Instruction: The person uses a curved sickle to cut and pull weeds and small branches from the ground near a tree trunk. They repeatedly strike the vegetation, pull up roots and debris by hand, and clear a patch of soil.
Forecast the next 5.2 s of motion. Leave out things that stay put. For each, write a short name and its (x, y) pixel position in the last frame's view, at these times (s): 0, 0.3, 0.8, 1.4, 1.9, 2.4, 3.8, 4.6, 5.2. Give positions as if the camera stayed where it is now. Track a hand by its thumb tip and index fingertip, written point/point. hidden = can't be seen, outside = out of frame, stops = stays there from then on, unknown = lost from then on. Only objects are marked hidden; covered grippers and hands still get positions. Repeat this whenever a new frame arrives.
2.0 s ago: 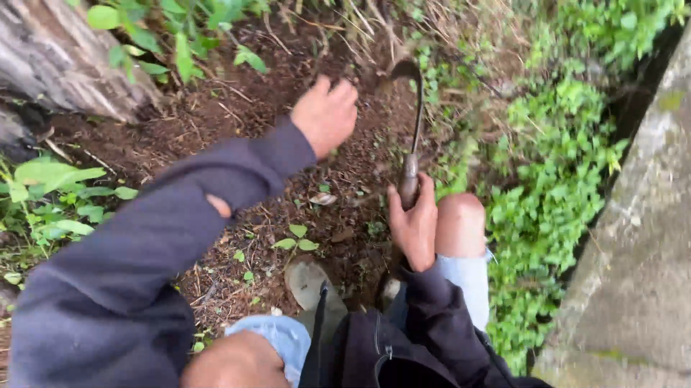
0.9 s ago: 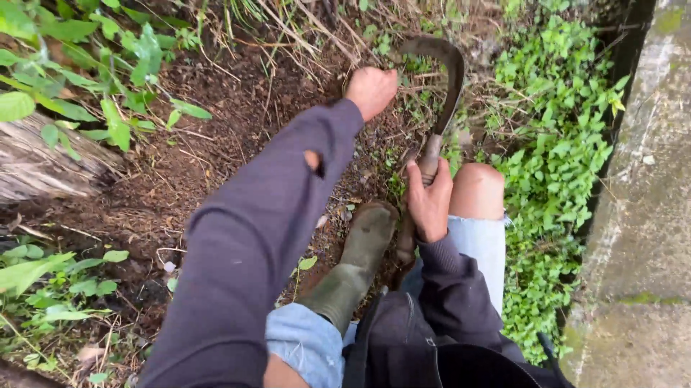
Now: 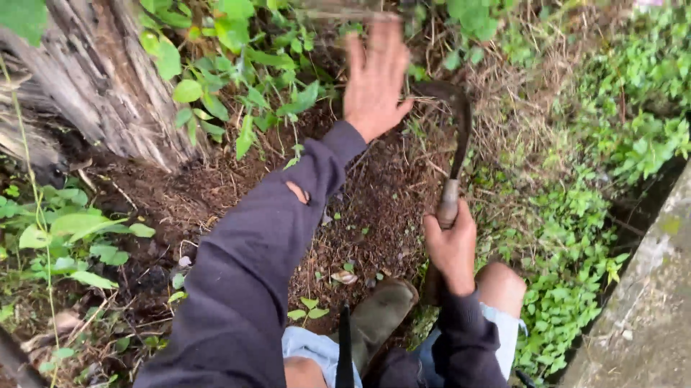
curved sickle with wooden handle: (455, 172) (444, 92) (467, 34) (503, 76) (533, 95) (554, 115) (437, 101) (400, 18) (374, 61)
tangle of leafy weeds and stems: (475, 19) (475, 19) outside (476, 8) (435, 33) (440, 25) (449, 15) outside (462, 13)
left hand: (406, 89)/(403, 32) (360, 58)/(357, 32) (407, 86)/(380, 27) (395, 77)/(392, 65) (399, 143)/(402, 135) (415, 118)/(427, 101) (340, 118)/(342, 103) (298, 29)/(280, 3) (275, 52)/(269, 35)
right hand: (430, 212)/(443, 214) (435, 143)/(445, 140) (474, 87)/(493, 74) (511, 123)/(513, 114) (527, 155)/(534, 137) (543, 163)/(550, 156) (439, 150)/(448, 137) (409, 86)/(407, 74) (393, 103)/(393, 92)

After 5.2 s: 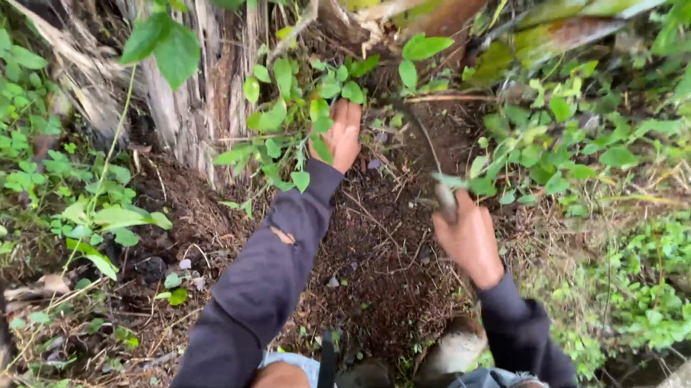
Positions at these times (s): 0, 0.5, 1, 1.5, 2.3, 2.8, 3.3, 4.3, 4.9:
curved sickle with wooden handle: (437, 167) (440, 144) (493, 168) (506, 169) (472, 237) (511, 258) (536, 243) (570, 256) (519, 229)
tangle of leafy weeds and stems: (529, 145) (525, 143) (543, 149) (566, 152) (518, 165) (544, 157) (589, 134) (527, 187) (544, 160)
left hand: (351, 121)/(353, 106) (353, 143)/(352, 117) (397, 146)/(405, 131) (415, 129)/(429, 109) (380, 159)/(398, 141) (384, 177)/(400, 170) (521, 171)/(556, 169) (455, 203)/(464, 198) (480, 184)/(529, 167)
right hand: (440, 211)/(443, 200) (433, 193)/(434, 183) (473, 222)/(479, 208) (478, 220)/(484, 212) (468, 258)/(470, 251) (489, 282)/(499, 284) (518, 281)/(527, 271) (528, 291)/(543, 275) (515, 275)/(522, 264)

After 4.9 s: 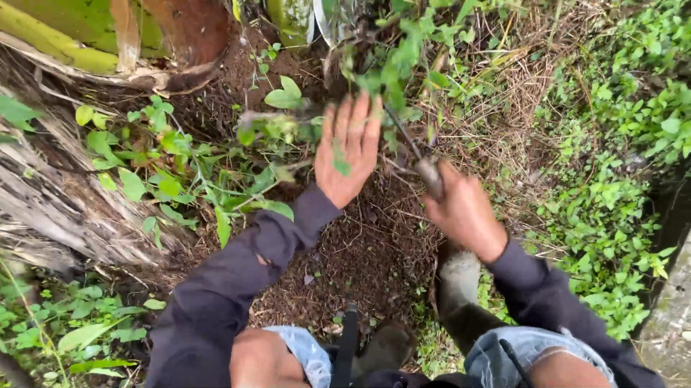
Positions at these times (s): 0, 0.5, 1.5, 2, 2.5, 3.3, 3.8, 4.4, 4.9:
curved sickle with wooden handle: (416, 153) (464, 179) (494, 207) (504, 183) (505, 188) (493, 175) (488, 208) (519, 199) (496, 171)
tangle of leafy weeds and stems: (389, 81) (391, 103) (404, 113) (417, 90) (398, 94) (410, 128) (416, 132) (424, 126) (416, 141)
left hand: (354, 136)/(371, 99) (355, 146)/(360, 133) (389, 173)/(409, 153) (408, 135)/(411, 128) (388, 149)/(394, 142) (397, 174)/(398, 170) (402, 178)/(401, 175) (428, 184)/(457, 153) (427, 182)/(424, 176)
right hand: (435, 197)/(435, 183) (457, 222)/(463, 199) (484, 255)/(492, 237) (498, 228)/(505, 211) (485, 233)/(492, 220) (483, 224)/(485, 211) (489, 253)/(492, 238) (509, 252)/(516, 240) (514, 243)/(520, 232)

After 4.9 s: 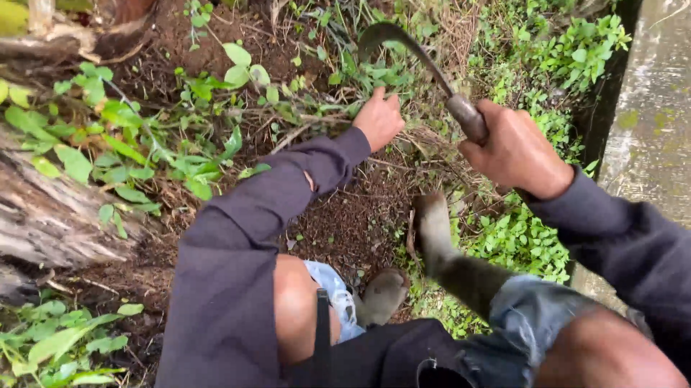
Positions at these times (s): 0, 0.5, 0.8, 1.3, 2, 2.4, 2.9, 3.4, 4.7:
curved sickle with wooden handle: (445, 86) (464, 123) (483, 165) (439, 190) (462, 180) (441, 164) (431, 166) (466, 177) (427, 173)
tangle of leafy weeds and stems: (367, 86) (366, 91) (364, 111) (362, 126) (358, 130) (357, 138) (362, 133) (381, 125) (344, 149)
left hand: (385, 125)/(381, 120) (385, 134)/(398, 123) (365, 151)/(374, 145) (360, 154)/(359, 149) (358, 149)/(353, 152) (353, 158)/(347, 156) (357, 157)/(348, 155) (385, 163)/(406, 114) (348, 186)/(344, 162)
right hand: (471, 149)/(474, 138) (462, 183)/(469, 168) (455, 212)/(463, 204) (426, 220)/(431, 208) (445, 224)/(449, 209) (425, 204)/(431, 195) (417, 210)/(423, 200) (447, 218)/(454, 214) (411, 214)/(413, 199)

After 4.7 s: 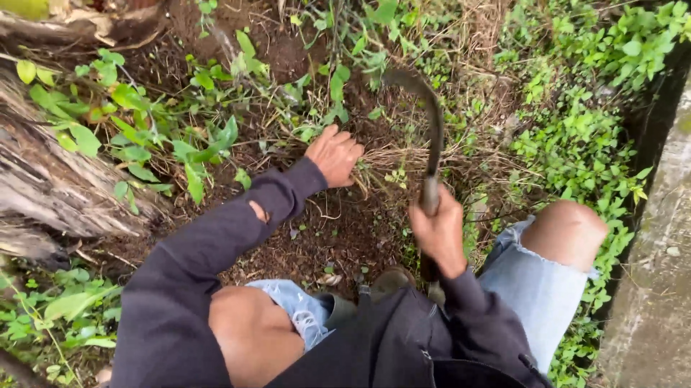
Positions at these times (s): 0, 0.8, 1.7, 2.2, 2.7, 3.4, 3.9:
curved sickle with wooden handle: (433, 167) (411, 151) (517, 160) (442, 150) (428, 163) (434, 184) (458, 151)
tangle of leafy weeds and stems: (351, 140) (339, 151) (361, 122) (366, 116) (366, 115) (365, 118) (354, 117)
left hand: (354, 179)/(351, 154) (346, 192)/(358, 160) (346, 120)/(364, 102) (353, 120)/(370, 97) (352, 121)/(378, 99) (368, 101)/(377, 89) (354, 105)/(371, 88)
right hand: (414, 209)/(416, 194) (402, 198)/(402, 180) (457, 190)/(460, 189) (437, 183)/(438, 183) (413, 199)/(417, 197) (418, 210)/(420, 211) (426, 195)/(432, 197)

